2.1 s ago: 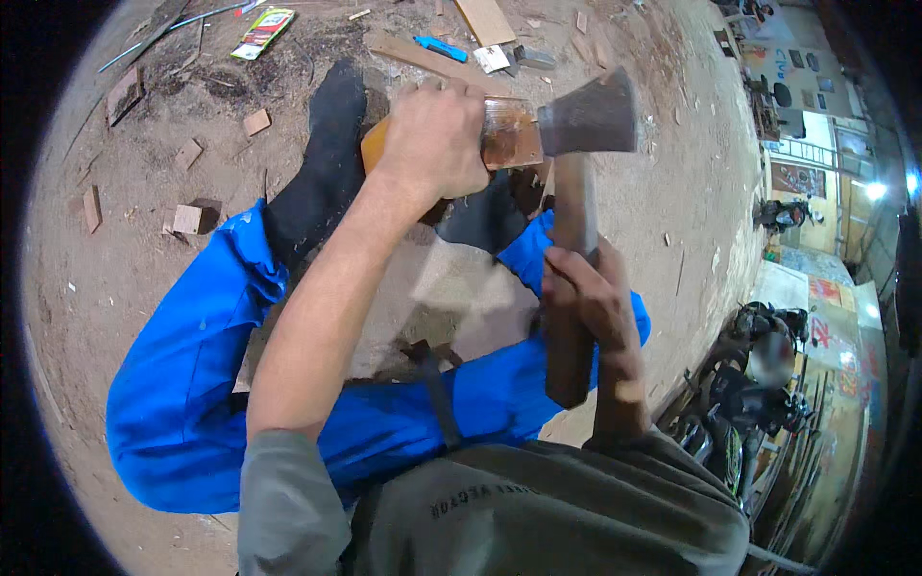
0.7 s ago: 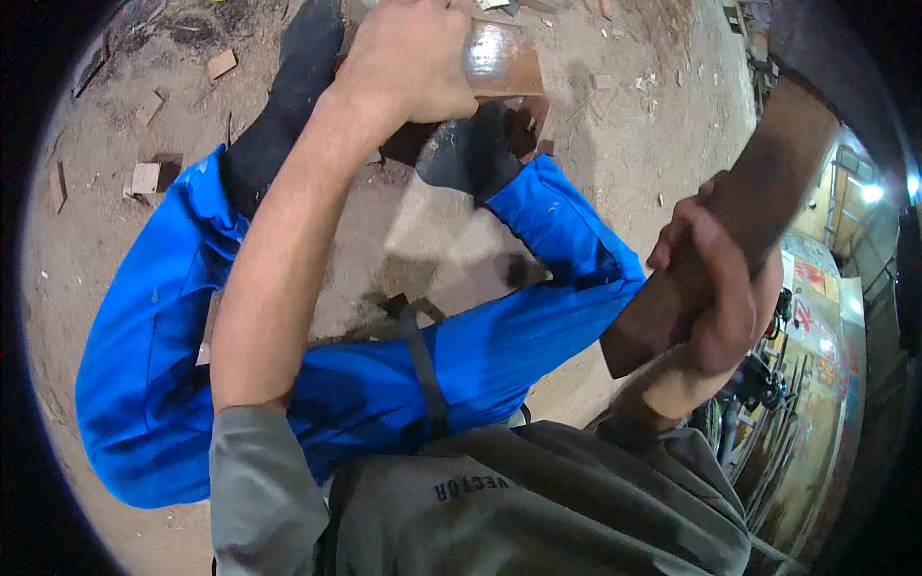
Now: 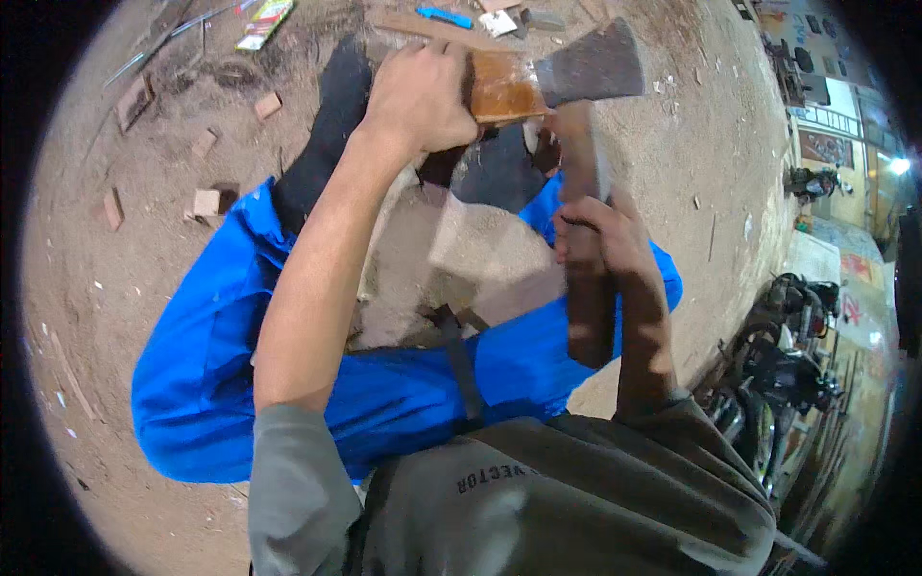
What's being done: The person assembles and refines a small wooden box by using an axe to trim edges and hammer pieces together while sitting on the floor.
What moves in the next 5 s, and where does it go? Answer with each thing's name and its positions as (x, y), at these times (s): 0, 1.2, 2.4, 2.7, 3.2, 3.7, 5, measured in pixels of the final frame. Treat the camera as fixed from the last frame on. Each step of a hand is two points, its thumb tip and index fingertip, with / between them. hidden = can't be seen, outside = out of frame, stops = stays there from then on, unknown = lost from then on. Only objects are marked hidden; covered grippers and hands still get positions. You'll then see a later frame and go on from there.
small wooden box: (475, 89) (420, 60) (487, 177) (490, 179) (485, 212) (455, 184) (463, 198)
axe with wooden handle: (583, 173) (475, 310) stops
left hand: (470, 122)/(461, 63) outside/(359, 20) (396, 237)/(388, 102) (400, 247)/(409, 102) (404, 306)/(397, 141) (395, 272)/(389, 128) (399, 222)/(417, 107)
right hand: (573, 238)/(571, 230) (521, 269)/(521, 239) (522, 200)/(552, 102) (512, 204)/(562, 107) (542, 237)/(545, 157) (506, 239)/(523, 130) (507, 217)/(497, 117)

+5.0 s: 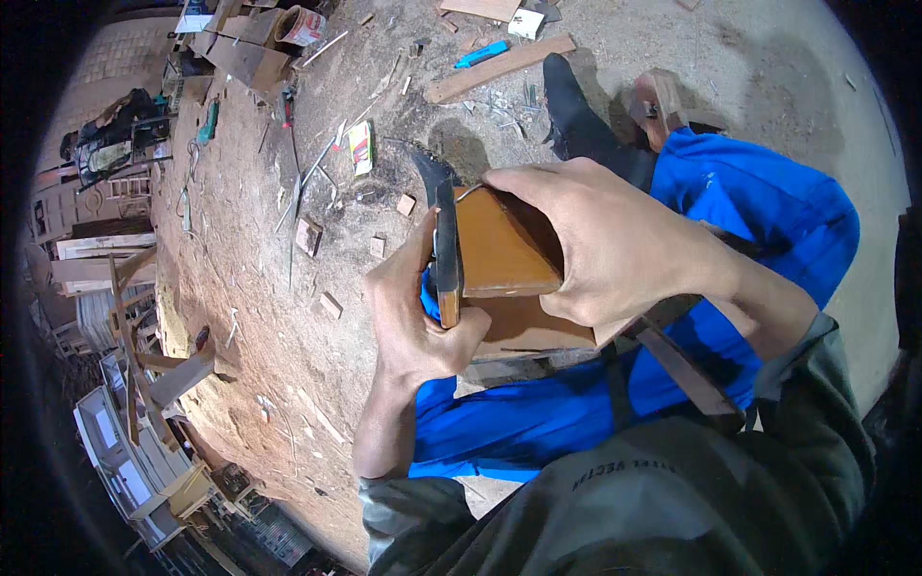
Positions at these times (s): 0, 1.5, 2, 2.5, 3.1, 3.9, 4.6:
small wooden box: (504, 271) (494, 119) (494, 116) (491, 113) (473, 113) (451, 91) (397, 79)
left hand: (463, 308)/(446, 214) (478, 180)/(405, 125) (480, 189)/(417, 89) (430, 92)/(405, 96) (420, 130)/(381, 103) (440, 130)/(400, 109) (394, 129)/(366, 112)
right hand: (549, 269)/(495, 191) (555, 158)/(553, 100) (553, 160)/(503, 51) (549, 145)/(501, 46) (551, 151)/(535, 72) (537, 124)/(537, 94) (551, 103)/(552, 96)

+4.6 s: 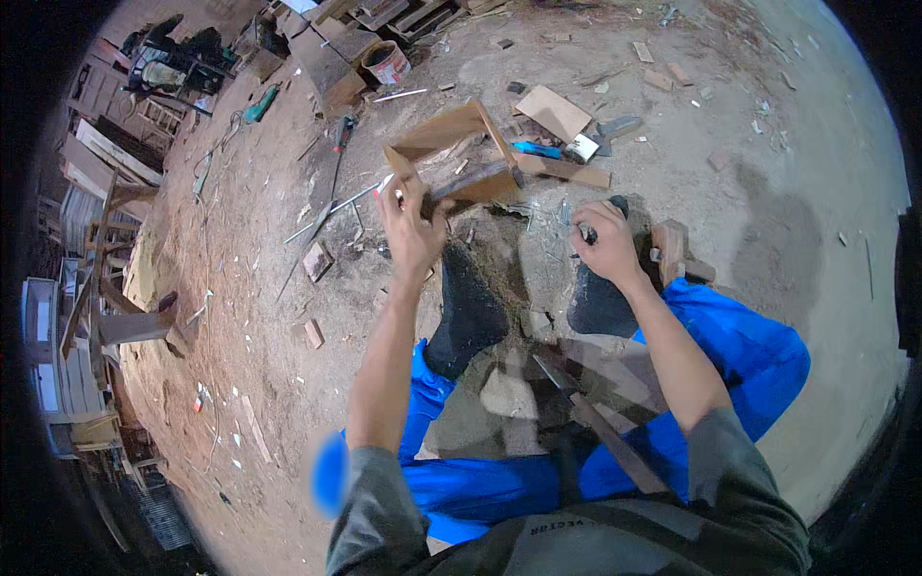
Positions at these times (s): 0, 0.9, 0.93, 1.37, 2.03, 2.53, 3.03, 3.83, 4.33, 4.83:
small wooden box: (452, 158) (372, 118) stops
axe with wooden handle: (595, 422) (595, 422) (595, 422) (595, 422) (610, 417) (607, 413) (612, 415) (611, 404) stops
small dark piece: (586, 235) (584, 237) (585, 236) (564, 343) hidden hidden (567, 255) (557, 253) (549, 246) (556, 242)
left hand: (440, 205)/(423, 181) (574, 413)/(574, 383) (571, 413)/(571, 385) (558, 386)/(558, 367) (568, 335)/(566, 318) (601, 243)/(576, 222) (588, 252)/(572, 260) (572, 248)/(574, 249) (554, 241)/(550, 242) (555, 248)/(553, 240)
right hand: (577, 229)/(580, 223) (575, 232)/(576, 226) (575, 232)/(575, 226) (572, 351)/(576, 327) (580, 402)/(581, 404) (577, 410)/(578, 418) (585, 406)/(586, 409) (591, 401)/(584, 393) (586, 403)/(586, 402) (592, 398)/(585, 397)

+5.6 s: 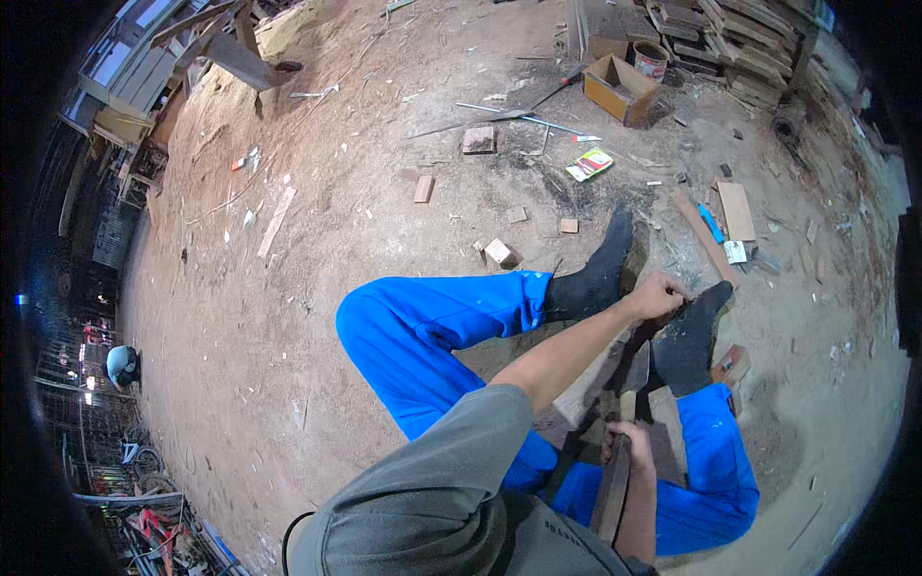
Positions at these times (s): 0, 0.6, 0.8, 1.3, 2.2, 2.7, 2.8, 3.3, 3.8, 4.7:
axe with wooden handle: (621, 446) (622, 443) (622, 443) (627, 445) (617, 442) (616, 446) (615, 444) (597, 443) (630, 516) (751, 368)
small dark piece: (674, 292) (670, 272) hidden hidden (658, 293) (629, 254) hidden hidden hidden hidden
left hand: (678, 303)/(686, 300) (670, 275)/(671, 274) (666, 278)/(666, 275) (659, 272)/(659, 268) (658, 296)/(649, 287) (637, 266)/(646, 250) (587, 254)/(595, 234) (369, 273)/(360, 253) unknown
right hand: (614, 422)/(610, 436) (618, 422)/(612, 432) (617, 422)/(612, 428) (619, 419)/(613, 424) (600, 439)/(609, 422) (605, 429)/(597, 423) (607, 427)/(599, 422) (585, 431)/(580, 438) (608, 499)/(602, 511) (740, 374)/(752, 349)

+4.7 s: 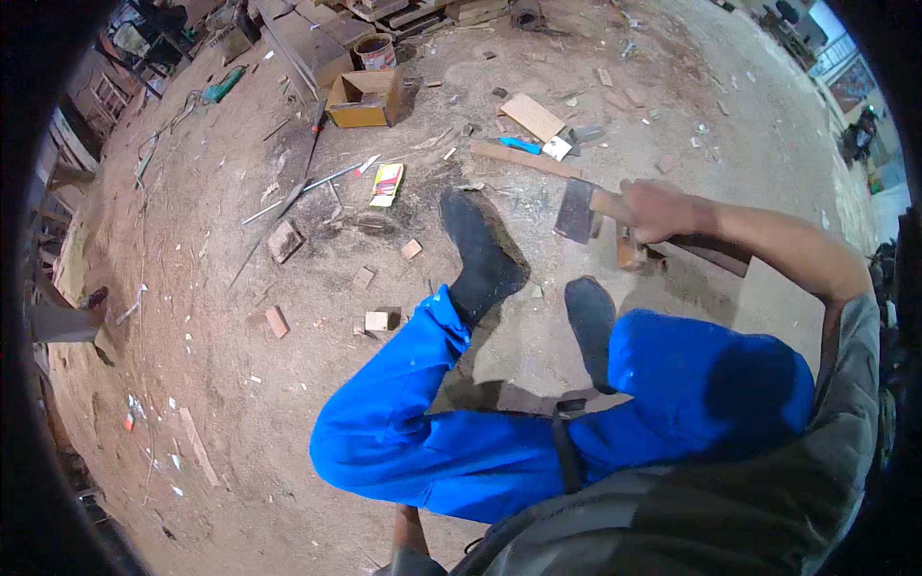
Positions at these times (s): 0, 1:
axe with wooden handle: (641, 219) (604, 202)
right hand: (637, 231)/(628, 206) (604, 196)/(603, 189)

